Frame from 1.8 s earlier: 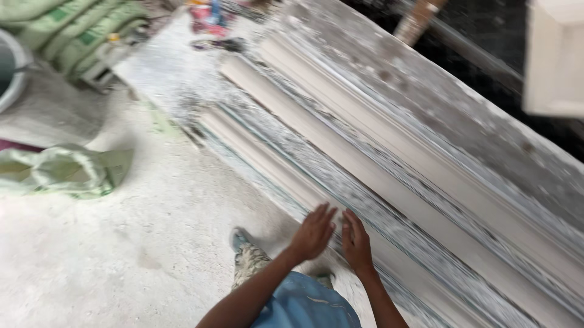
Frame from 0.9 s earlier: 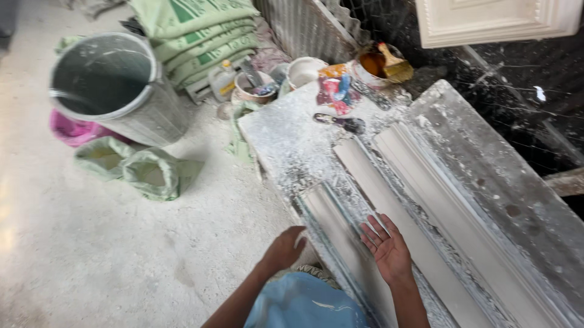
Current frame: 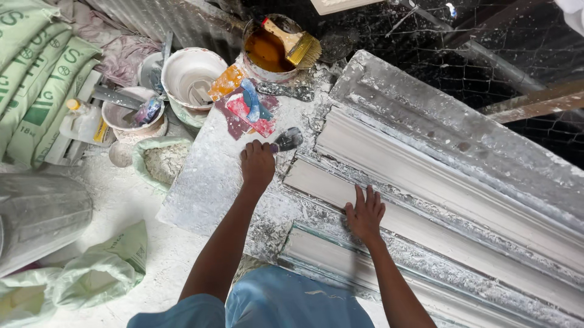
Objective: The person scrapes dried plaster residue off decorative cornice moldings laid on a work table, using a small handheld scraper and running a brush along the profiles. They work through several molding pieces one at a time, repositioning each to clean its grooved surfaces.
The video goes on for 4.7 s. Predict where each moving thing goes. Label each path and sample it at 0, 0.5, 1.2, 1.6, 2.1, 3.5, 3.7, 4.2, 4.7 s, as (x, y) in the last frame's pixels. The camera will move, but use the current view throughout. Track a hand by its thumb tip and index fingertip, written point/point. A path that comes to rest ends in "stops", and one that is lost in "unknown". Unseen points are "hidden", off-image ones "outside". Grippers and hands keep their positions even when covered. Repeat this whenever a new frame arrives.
small scraper with purple and black handle: (277, 146) (258, 167) (301, 154) (312, 150) (318, 145) (315, 153) stops
left hand: (270, 150)/(267, 145) (258, 180)/(252, 174) (298, 169)/(297, 157) (309, 165)/(306, 160) (314, 154)/(312, 151) (309, 165)/(308, 159) (312, 166)/(310, 161) (318, 164)/(314, 156) (311, 169)/(310, 163)
right hand: (346, 203)/(357, 184) (317, 136)/(317, 126) (321, 119)/(315, 131) (325, 122)/(314, 123) (324, 125)/(313, 125) (323, 127)/(315, 130) stops

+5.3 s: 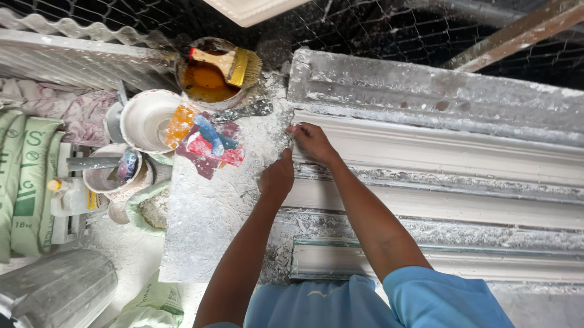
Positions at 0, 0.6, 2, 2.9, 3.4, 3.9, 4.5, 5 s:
small scraper with purple and black handle: (288, 149) (285, 150) (276, 157) (272, 175) (272, 162) (259, 162) (290, 154) (291, 149)
left hand: (287, 163)/(285, 157) (282, 163)/(279, 158) (280, 166)/(269, 149) (326, 190)/(318, 192) (277, 169)/(266, 155) (264, 174)/(259, 170) (288, 169)/(285, 163) (292, 164)/(290, 159)
right hand: (288, 125)/(282, 128) (283, 124)/(287, 131) (320, 145)/(316, 140) (340, 148)/(337, 143) (325, 153)/(331, 158) (277, 138)/(282, 140) (294, 123)/(282, 130) (299, 127)/(284, 132)

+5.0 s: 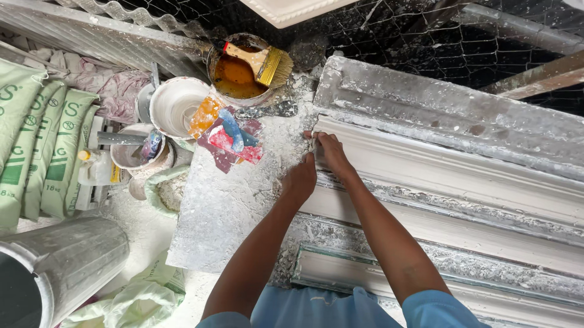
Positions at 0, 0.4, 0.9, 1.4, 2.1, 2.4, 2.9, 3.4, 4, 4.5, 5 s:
small scraper with purple and black handle: (310, 152) (307, 155) (310, 155) (311, 151) (307, 156) (309, 152) (309, 155) (307, 150) (301, 158) (299, 159) (309, 156)
left hand: (310, 167)/(308, 161) (304, 165)/(303, 158) (306, 169)/(303, 163) (311, 165)/(310, 158) (301, 174)/(299, 162) (309, 164)/(307, 154) (305, 170)/(305, 161) (303, 161)/(302, 151) (301, 164)/(300, 159) (299, 165)/(299, 159) (306, 165)/(304, 158)
right hand: (322, 131)/(306, 133) (308, 135)/(304, 137) (315, 135)/(306, 132) (314, 134)/(303, 134) (321, 133)/(319, 143) (321, 128)/(319, 143) (330, 141)/(334, 137) (329, 141)/(334, 140) (329, 139)/(333, 140) stops

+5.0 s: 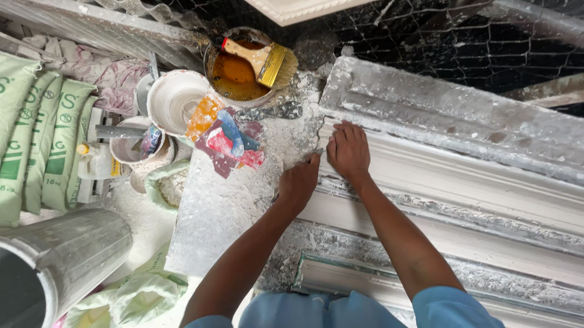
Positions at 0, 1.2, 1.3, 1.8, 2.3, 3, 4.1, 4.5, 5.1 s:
small scraper with purple and black handle: (313, 158) (314, 152) (316, 147) (312, 153) (310, 153) (316, 148) (314, 143) (306, 154) (320, 141)
left hand: (310, 166)/(308, 158) (310, 160)/(310, 158) (311, 156)/(311, 155) (305, 167)/(306, 160) (303, 167)/(304, 159) (310, 162)/(311, 156) (309, 153)/(307, 150) (308, 159)/(306, 154) (314, 152)/(313, 150)

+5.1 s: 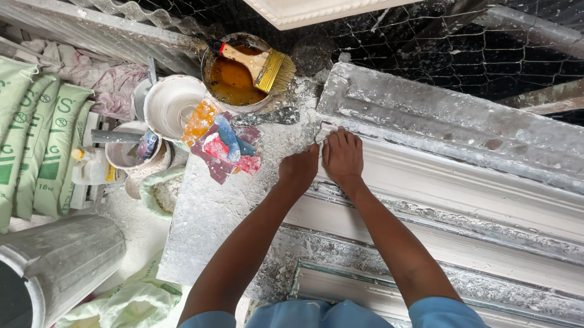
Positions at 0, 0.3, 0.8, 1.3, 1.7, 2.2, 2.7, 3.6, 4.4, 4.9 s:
small scraper with purple and black handle: (317, 147) (317, 146) (302, 154) (313, 154) (318, 138) (318, 141) (317, 144) (287, 168) (324, 223) (400, 255)
left hand: (310, 158)/(309, 155) (311, 160)/(310, 154) (302, 159)/(298, 152) (305, 164)/(305, 159) (320, 149)/(313, 142) (314, 151)/(309, 144) (320, 158)/(315, 155) (293, 169)/(286, 161) (325, 227)/(331, 229) (393, 260)/(387, 253)
right hand: (326, 143)/(330, 137) (327, 142)/(330, 137) (324, 144)/(332, 144) (331, 149)/(334, 155) (328, 150)/(329, 151) (329, 150)/(330, 152) (328, 150)/(331, 152) (331, 147)/(333, 149) (383, 258)/(379, 261) (404, 277)/(405, 250)

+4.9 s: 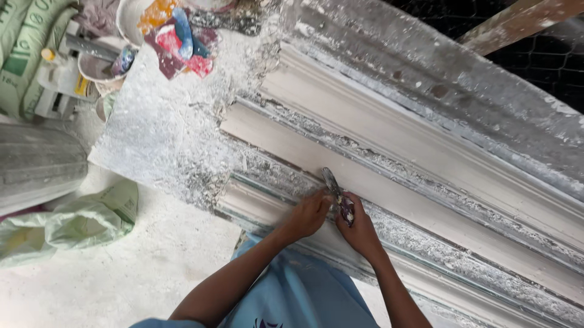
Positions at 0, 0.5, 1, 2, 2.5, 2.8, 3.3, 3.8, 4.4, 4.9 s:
small scraper with purple and black handle: (339, 195) (343, 96) (296, 68) (312, 76) (330, 86) (359, 104) (368, 110) (389, 119) (420, 131) (489, 168)
left hand: (330, 197)/(327, 192) (331, 102)/(331, 85) (283, 77)/(282, 73) (293, 71)/(312, 68) (311, 72)/(323, 76) (346, 96)/(350, 95) (361, 105)/(364, 103) (382, 115)/(384, 111) (411, 125)/(427, 125) (479, 163)/(487, 163)
right hand: (337, 216)/(344, 191) (349, 113)/(349, 97) (308, 79)/(303, 68) (431, 196)/(451, 188) (430, 196)/(451, 189) (428, 197)/(451, 190) (425, 197)/(449, 191) (418, 193)/(443, 188) (532, 245)/(556, 245) (526, 247)/(550, 241)

